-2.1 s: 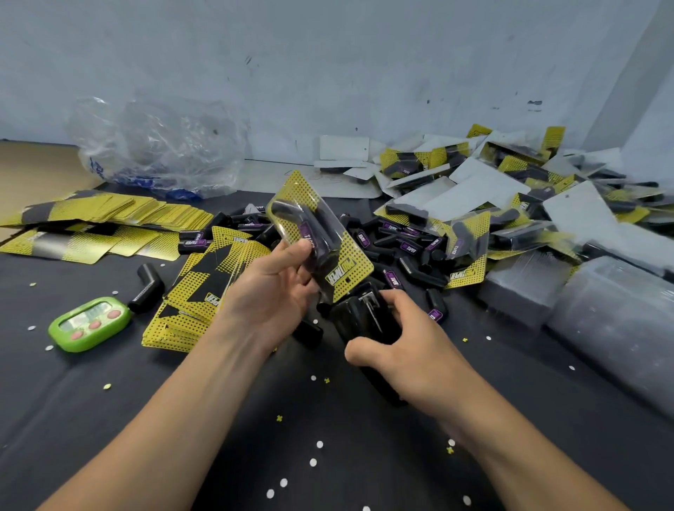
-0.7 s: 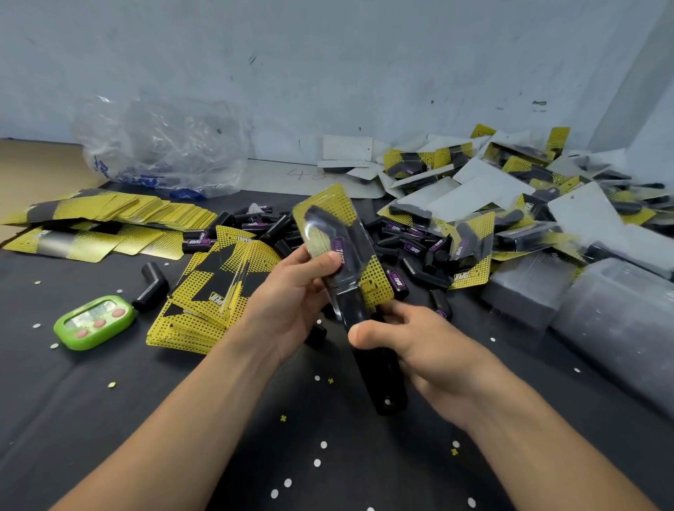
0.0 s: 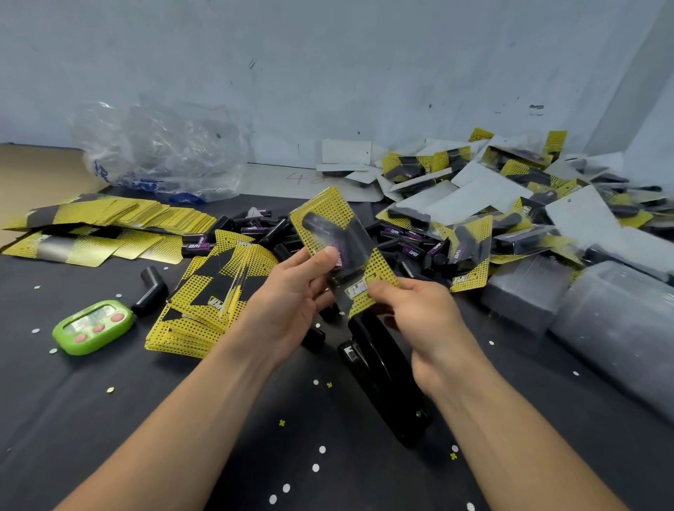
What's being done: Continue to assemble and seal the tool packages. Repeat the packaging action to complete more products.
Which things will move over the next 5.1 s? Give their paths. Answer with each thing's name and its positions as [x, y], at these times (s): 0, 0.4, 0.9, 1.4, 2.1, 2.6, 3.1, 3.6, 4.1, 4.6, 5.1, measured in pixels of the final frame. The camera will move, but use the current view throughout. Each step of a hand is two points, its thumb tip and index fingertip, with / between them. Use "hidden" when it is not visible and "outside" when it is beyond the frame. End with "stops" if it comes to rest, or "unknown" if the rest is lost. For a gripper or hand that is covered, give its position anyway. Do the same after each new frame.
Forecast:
yellow blister package with black part: [342, 250] [623, 244] [623, 244] hidden hidden hidden hidden hidden hidden hidden hidden
yellow backing card with white back: hidden hidden hidden hidden hidden [261, 289] [277, 278] [297, 293] [299, 296] [299, 299] [300, 283]
clear plastic blister shell: hidden hidden hidden hidden hidden hidden hidden hidden hidden [486, 273] [475, 260]
left hand: [334, 250]/[345, 246] [325, 256]/[334, 245] [293, 293]/[302, 270] [251, 284]/[227, 229] [288, 286]/[279, 265] [258, 269]/[239, 207] [264, 245]/[262, 222] [287, 260]/[286, 237] [291, 264]/[291, 242] [293, 267]/[291, 242] [290, 257]/[285, 230]
right hand: [363, 288]/[355, 297] [413, 258]/[413, 254] [405, 333]/[374, 324] [375, 293]/[359, 300] [355, 318]/[368, 335] [364, 290]/[365, 284] [509, 319]/[517, 286] [482, 305]/[484, 292] [465, 291]/[473, 296] [494, 285]/[499, 261] [519, 262]/[496, 270]

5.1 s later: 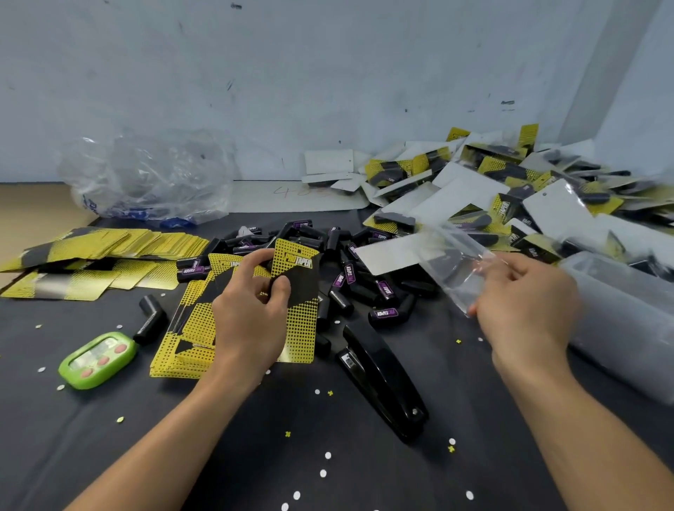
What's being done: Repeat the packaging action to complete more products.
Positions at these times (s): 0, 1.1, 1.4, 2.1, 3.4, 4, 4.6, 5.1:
yellow backing card with white back: [294, 300] [265, 291] [258, 287] [245, 290] [235, 296] stops
clear plastic blister shell: [455, 263] [365, 321] [389, 251] [323, 289] [345, 293] [321, 280] [341, 306] [337, 284]
black angled cap with purple label: [393, 313] [393, 313] [393, 313] hidden [393, 325] [349, 287] [378, 300] [408, 280]
left hand: [282, 276]/[275, 251] [262, 272]/[251, 237] [264, 271]/[251, 236] [261, 271]/[245, 235] [321, 324]/[348, 270] [315, 285]/[305, 287] [310, 309]/[314, 295] [290, 293]/[296, 284]
right hand: [496, 262]/[474, 271] [414, 313]/[399, 300] [429, 271]/[423, 258] [351, 283]/[380, 294] [404, 329]/[388, 312] [350, 300]/[331, 287] [376, 274]/[360, 277] [398, 273]/[400, 258]

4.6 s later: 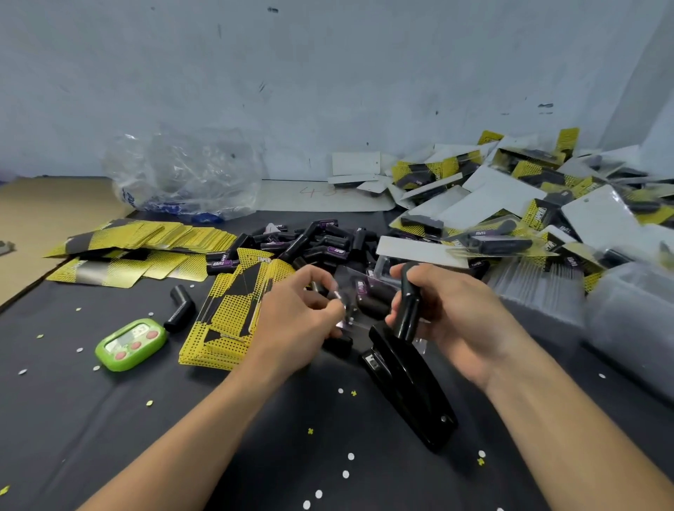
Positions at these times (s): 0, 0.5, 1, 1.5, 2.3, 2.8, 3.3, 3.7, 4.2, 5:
yellow backing card with white back: [272, 280] [272, 280] [272, 280] [272, 280] [279, 309] [288, 252] [349, 319] [378, 278] [323, 265] [298, 317]
clear plastic blister shell: [371, 306] [366, 283] [361, 298] [362, 323] [372, 323] [372, 323] [372, 323] [372, 323] [372, 323] [379, 322]
black angled cap with purple label: [408, 302] [439, 284] [379, 301] [376, 319] [385, 320] stops
left hand: [336, 308]/[341, 294] [316, 291]/[323, 282] [340, 323]/[345, 271] [334, 302]/[325, 279] [282, 302]/[260, 252] [273, 247]/[276, 243] [345, 287]/[360, 293] [379, 320]/[349, 242] [312, 299]/[299, 217] [258, 323]/[291, 297]
right hand: [406, 276]/[389, 278] [429, 276]/[430, 261] [394, 287]/[388, 289] [397, 313]/[398, 318] [413, 298]/[407, 305] [412, 289]/[404, 296] [376, 291]/[371, 297] [397, 274]/[404, 288] [398, 271]/[393, 272] [402, 344]/[388, 307]

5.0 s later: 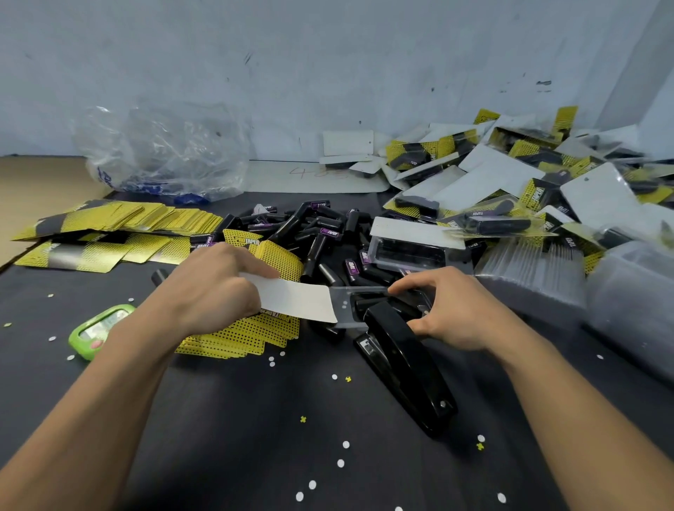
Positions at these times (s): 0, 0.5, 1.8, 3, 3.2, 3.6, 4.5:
yellow backing card with white back: [286, 297] [290, 300] [353, 306] [330, 270] [329, 265] [358, 263] [378, 268]
clear plastic blister shell: [374, 305] [377, 305] [399, 304] [344, 251] [336, 247] [344, 247] [344, 251]
left hand: [245, 307]/[281, 279] [251, 299]/[292, 267] [320, 324]/[345, 276] [313, 254]/[316, 256] [310, 256]/[318, 259] [333, 249]/[336, 259] [346, 254]/[353, 274]
right hand: [397, 328]/[383, 289] [399, 326]/[385, 290] [395, 329]/[384, 281] [410, 256]/[416, 240] [379, 247]/[384, 262] [367, 266]/[378, 251] [388, 273]/[373, 284]

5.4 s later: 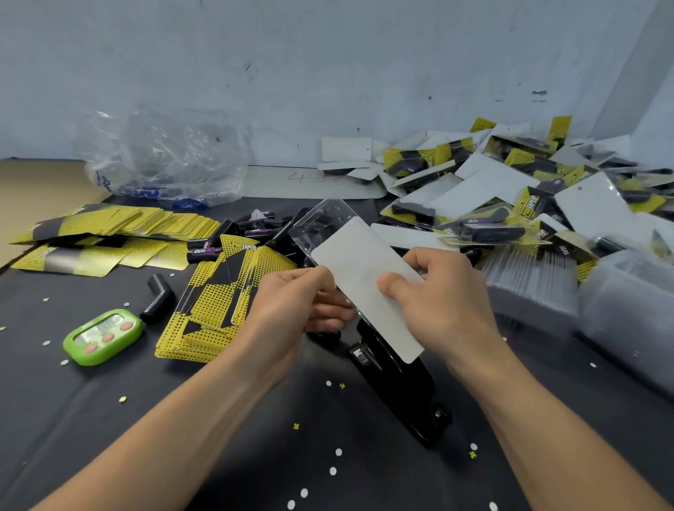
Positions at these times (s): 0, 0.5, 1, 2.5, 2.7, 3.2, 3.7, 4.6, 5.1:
black stapler: [401, 384] [401, 384] [401, 384] [401, 384] [401, 384] [401, 384] [395, 383] [357, 351] [358, 349]
yellow backing card with white back: [371, 287] [345, 294] [340, 283] [345, 275] [339, 264] [328, 264] [299, 258] [305, 246] [314, 247]
clear plastic blister shell: [342, 253] [328, 261] [325, 251] [342, 274] [339, 264] [331, 255] [300, 257] [305, 246] [314, 246]
black angled cap with purple label: hidden hidden hidden hidden hidden [334, 268] [299, 244] [299, 236] [308, 237]
left hand: [329, 291]/[346, 296] [323, 283]/[320, 262] [307, 274]/[314, 262] [287, 245]/[292, 243] [280, 249]/[285, 256] [310, 240]/[351, 265] [310, 272]/[305, 265] [299, 256]/[320, 248] [313, 266]/[331, 251]
right hand: [383, 273]/[395, 285] [360, 310]/[365, 299] [349, 305]/[344, 296] [376, 293]/[378, 310] [374, 281]/[366, 280] [366, 286]/[364, 302] [363, 308]/[414, 351] [321, 351]/[346, 304] [323, 345]/[342, 297]

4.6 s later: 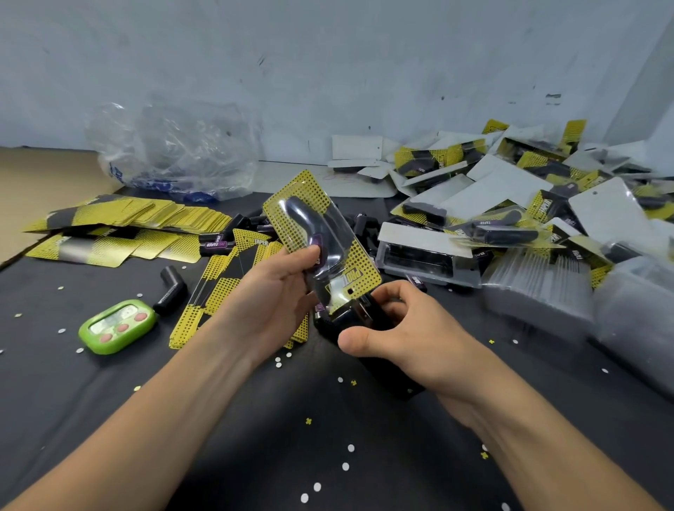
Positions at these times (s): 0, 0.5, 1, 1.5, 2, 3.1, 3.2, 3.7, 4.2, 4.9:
black stapler: [377, 348] [376, 346] [375, 343] [377, 345] [378, 346] [401, 377] [404, 376] stops
yellow backing card with white back: [321, 242] [331, 243] [333, 247] [333, 247] [333, 248] [320, 255] [320, 259] [376, 249] [566, 223] [566, 223]
clear plastic blister shell: [321, 242] [331, 242] [333, 246] [333, 245] [333, 247] [321, 254] [321, 256] [378, 245] [568, 220] [568, 220]
black angled cap with purple label: [316, 232] [325, 233] [329, 237] [329, 237] [330, 238] [321, 243] [319, 244] [374, 232] [568, 220] [568, 220]
clear plastic blister shell: [428, 264] [428, 264] [428, 264] [428, 264] [428, 264] [428, 264] [428, 264] [428, 264] [415, 263] [384, 248]
left hand: [315, 252]/[334, 245] [329, 262]/[345, 248] [334, 266]/[327, 254] [335, 265]/[319, 251] [335, 266]/[323, 252] [324, 261]/[329, 256] [320, 260]/[332, 256] [340, 259]/[355, 254] [302, 281]/[302, 268] [347, 273]/[332, 222]
right hand: [339, 346]/[360, 302] [340, 341]/[357, 294] [340, 334]/[363, 293] [342, 335]/[364, 296] [342, 333]/[364, 296] [347, 343]/[371, 362] [353, 340]/[376, 358] [387, 278]/[382, 287] [432, 286]/[421, 274] [408, 258]/[388, 257]

